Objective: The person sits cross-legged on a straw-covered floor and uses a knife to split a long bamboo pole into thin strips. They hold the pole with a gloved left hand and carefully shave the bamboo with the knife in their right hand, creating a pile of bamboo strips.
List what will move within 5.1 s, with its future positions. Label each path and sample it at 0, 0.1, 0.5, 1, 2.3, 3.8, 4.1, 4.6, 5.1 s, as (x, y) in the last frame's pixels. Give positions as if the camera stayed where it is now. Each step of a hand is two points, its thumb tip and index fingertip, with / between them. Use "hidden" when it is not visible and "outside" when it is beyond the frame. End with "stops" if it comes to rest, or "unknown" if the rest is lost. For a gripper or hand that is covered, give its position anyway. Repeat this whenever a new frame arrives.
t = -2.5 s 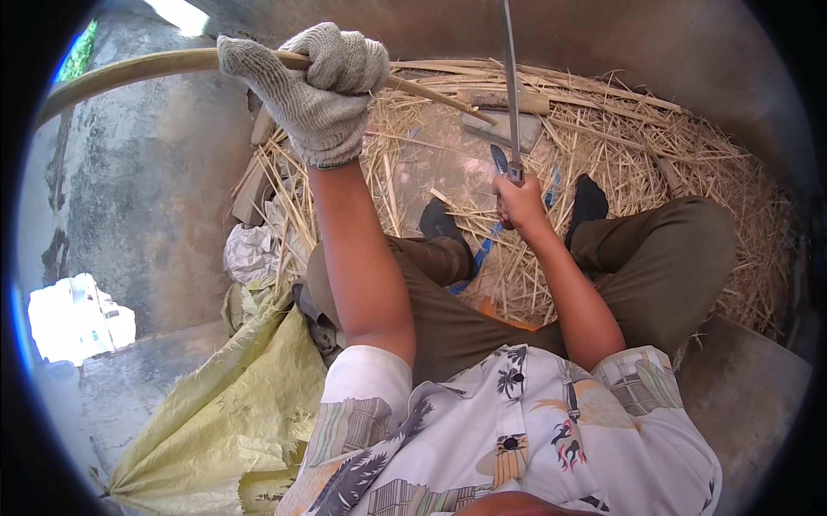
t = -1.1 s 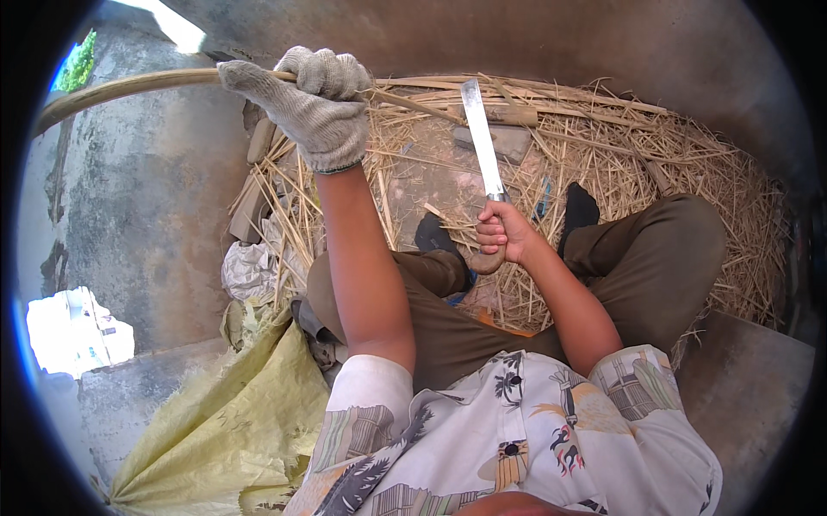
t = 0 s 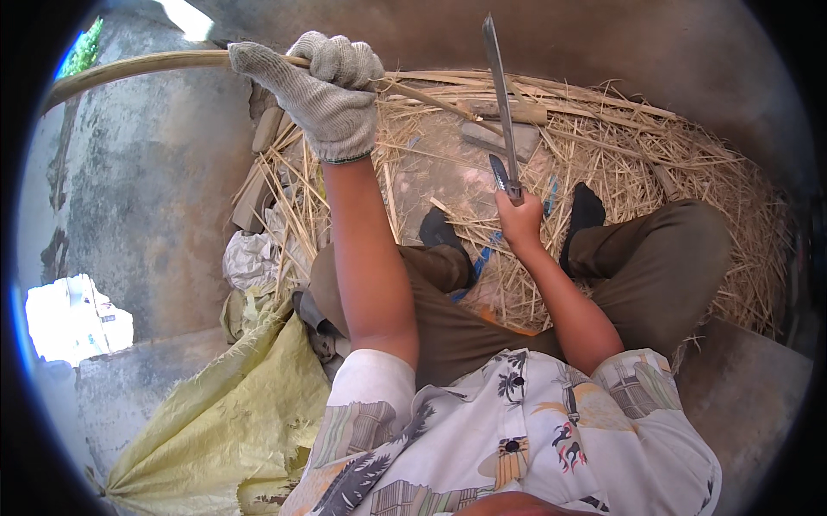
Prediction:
long bamboo strip: (297, 62) (299, 60) (295, 65) (301, 63) (251, 93) (277, 122) (255, 147) (321, 62) (350, 66)
long knife with wooden handle: (508, 135) (515, 125) (495, 159) (486, 154) (511, 127) (429, 121) (460, 137) (496, 112) (485, 155)
left hand: (223, 79)/(317, 85) (222, 80)/(317, 86) (221, 81)/(313, 86) (228, 70)/(313, 88) (187, 119)/(269, 108) (110, 229)/(186, 181) (91, 292)/(155, 232) (222, 78)/(317, 85) outside/(330, 57)
right hand: (500, 194)/(504, 210) (504, 186)/(508, 206) (493, 208)/(495, 221) (499, 202)/(506, 215) (493, 187)/(501, 200) (481, 189)/(493, 195) (477, 201)/(486, 209) (496, 177)/(505, 192) (488, 207)/(499, 217)

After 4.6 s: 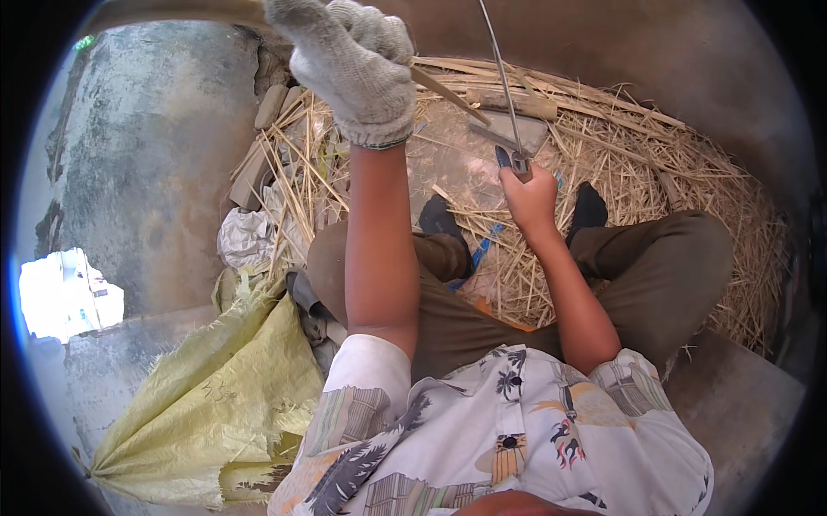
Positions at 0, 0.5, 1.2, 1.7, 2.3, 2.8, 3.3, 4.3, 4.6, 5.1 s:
long bamboo strip: (342, 32) (373, 38) (361, 52) (340, 56) (345, 51) (309, 82) (257, 122) (276, 171) (274, 163) (289, 188)
long knife with wooden handle: (509, 103) (493, 146) (493, 151) (520, 108) (494, 147) (503, 134) (459, 110) (497, 115) (421, 122) (522, 119)
left hand: (236, 39)/(335, 57) outside/(353, 27) outside/(340, 35) outside/(324, 39) outside/(321, 39) (114, 159)/(200, 123) (86, 235)/(146, 200) (87, 399)/(117, 367) (79, 389)/(118, 354) (88, 409)/(122, 383)
right hand: (505, 169)/(512, 185) (493, 199)/(502, 209) (500, 201)/(507, 211) (498, 178)/(506, 194) (489, 194)/(502, 204) (500, 190)/(505, 201) (495, 176)/(503, 178) (490, 181)/(492, 194) (472, 190)/(479, 188) (508, 173)/(512, 185)

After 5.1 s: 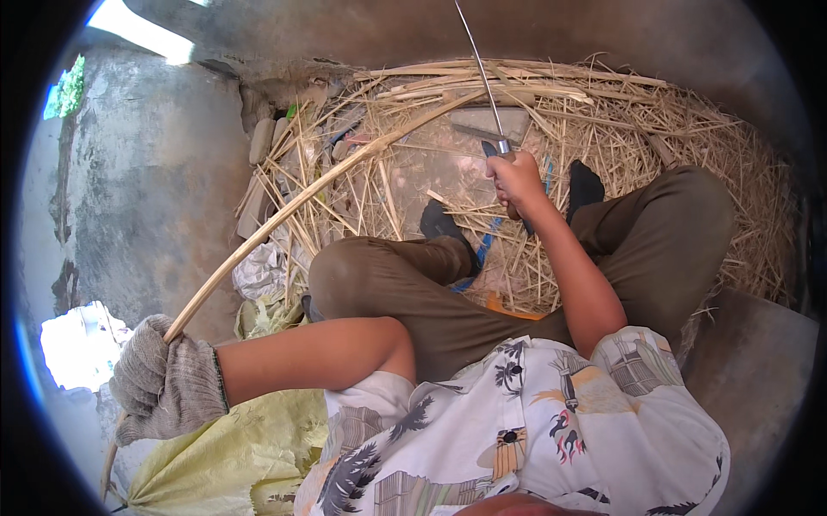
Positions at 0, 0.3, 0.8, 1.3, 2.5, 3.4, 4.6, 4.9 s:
long bamboo strip: (278, 218) (257, 207) (260, 216) (259, 217) (249, 207) (255, 91) (252, 97) (257, 98)
long knife with wooden handle: (494, 110) (409, 119) (489, 105) (414, 102) (546, 84) (465, 140) (467, 116) (468, 142)
left hand: (120, 438)/(149, 411) (113, 418)/(144, 395) (115, 426)/(145, 400) (125, 432)/(151, 406) (105, 363)/(142, 337) (217, 89)/(285, 82) (238, 94)/(272, 79) (254, 77)/(278, 79)
right hand: (490, 165)/(496, 176) (461, 182)/(472, 187) (500, 160)/(507, 172) (479, 156)/(491, 160) (521, 133)/(525, 144) (468, 193)/(478, 207) (478, 188)/(489, 198) (474, 197)/(483, 210)

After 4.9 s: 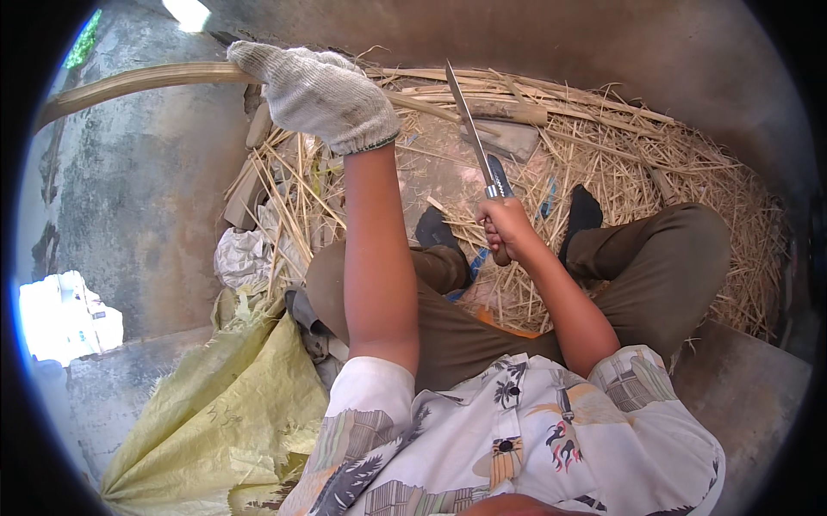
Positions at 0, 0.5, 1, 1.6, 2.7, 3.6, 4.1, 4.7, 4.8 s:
long bamboo strip: (278, 75) (280, 78) (271, 71) (283, 70) (296, 52) (298, 55) (314, 45) (322, 50) (314, 56)
long knife with wooden handle: (481, 155) (485, 154) (475, 147) (481, 149) (483, 148) (518, 113) (496, 135) (500, 145) (513, 123)
left hand: (279, 50)/(303, 58) (255, 73)/(299, 60) (259, 70)/(311, 60) (259, 66)/(330, 65) (289, 44)/(315, 31) (280, 61)/(314, 38) (327, 32)/(354, 35) (345, 20)/(383, 34) (335, 29)/(368, 37)
right hand: (479, 211)/(488, 224) (482, 210)/(491, 221) (487, 208)/(493, 219) (491, 203)/(496, 216) (481, 213)/(487, 229) (494, 183)/(501, 199) (490, 197)/(501, 204) (490, 204)/(498, 210) (495, 191)/(503, 199)

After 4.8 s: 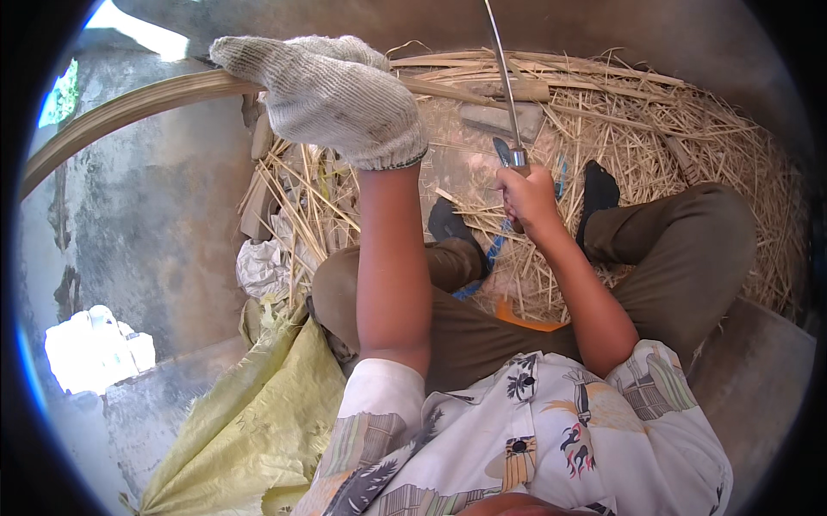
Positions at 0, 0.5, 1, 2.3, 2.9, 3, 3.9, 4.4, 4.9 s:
long bamboo strip: (271, 81) (271, 74) (292, 61) (283, 55) (281, 61) (277, 61) (275, 69) (271, 73) (273, 64)
long knife with wooden handle: (510, 106) (511, 122) (492, 121) (498, 142) (493, 136) (491, 136) (503, 99) (483, 115) (550, 138)
left hand: (283, 51)/(326, 47) (303, 30)/(314, 34) (320, 25)/(285, 42) (279, 25)/(328, 31) (254, 45)/(316, 36) (269, 30)/(303, 37) (258, 45)/(318, 42) (257, 54)/(306, 37) (272, 39)/(283, 33)
right hand: (500, 180)/(509, 188) (503, 182)/(511, 200) (498, 193)/(504, 205) (492, 200)/(505, 204) (491, 204)/(499, 218) (488, 201)/(496, 217) (499, 185)/(506, 197) (488, 184)/(496, 198) (527, 181)/(532, 190)

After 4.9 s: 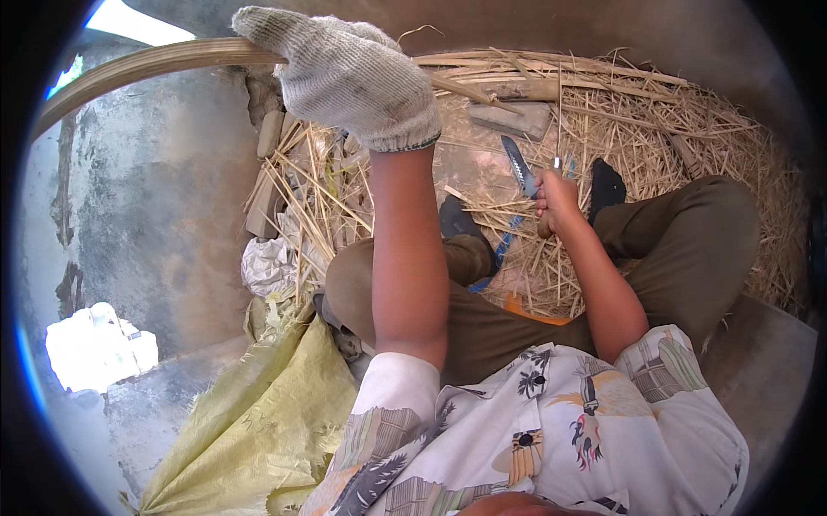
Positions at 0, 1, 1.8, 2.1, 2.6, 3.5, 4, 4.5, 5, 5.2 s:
long bamboo strip: (291, 54) (277, 60) (300, 93) (274, 116) (274, 124) (266, 141) (273, 140) (278, 141) (285, 130) (281, 131)
long knife with wooden handle: (558, 135) (510, 90) (504, 140) (516, 115) (529, 163) (484, 142) (503, 149) (492, 133) (511, 128) (510, 130)
left hand: (291, 29)/(301, 25) (245, 46)/(347, 54) (309, 60)/(393, 92) (271, 80)/(352, 54) (257, 93)/(360, 100) (236, 123)/(353, 122) (248, 126)/(361, 123) (251, 135)/(356, 119) (256, 129)/(365, 117) (279, 121)/(362, 112)
right hand: (536, 178)/(541, 187) (507, 193)/(524, 199) (517, 196)/(526, 205) (520, 187)/(524, 194) (519, 202)/(526, 217) (502, 205)/(509, 211) (504, 208)/(514, 220) (518, 204)/(527, 213) (510, 199)/(518, 208) (518, 200)/(526, 211)

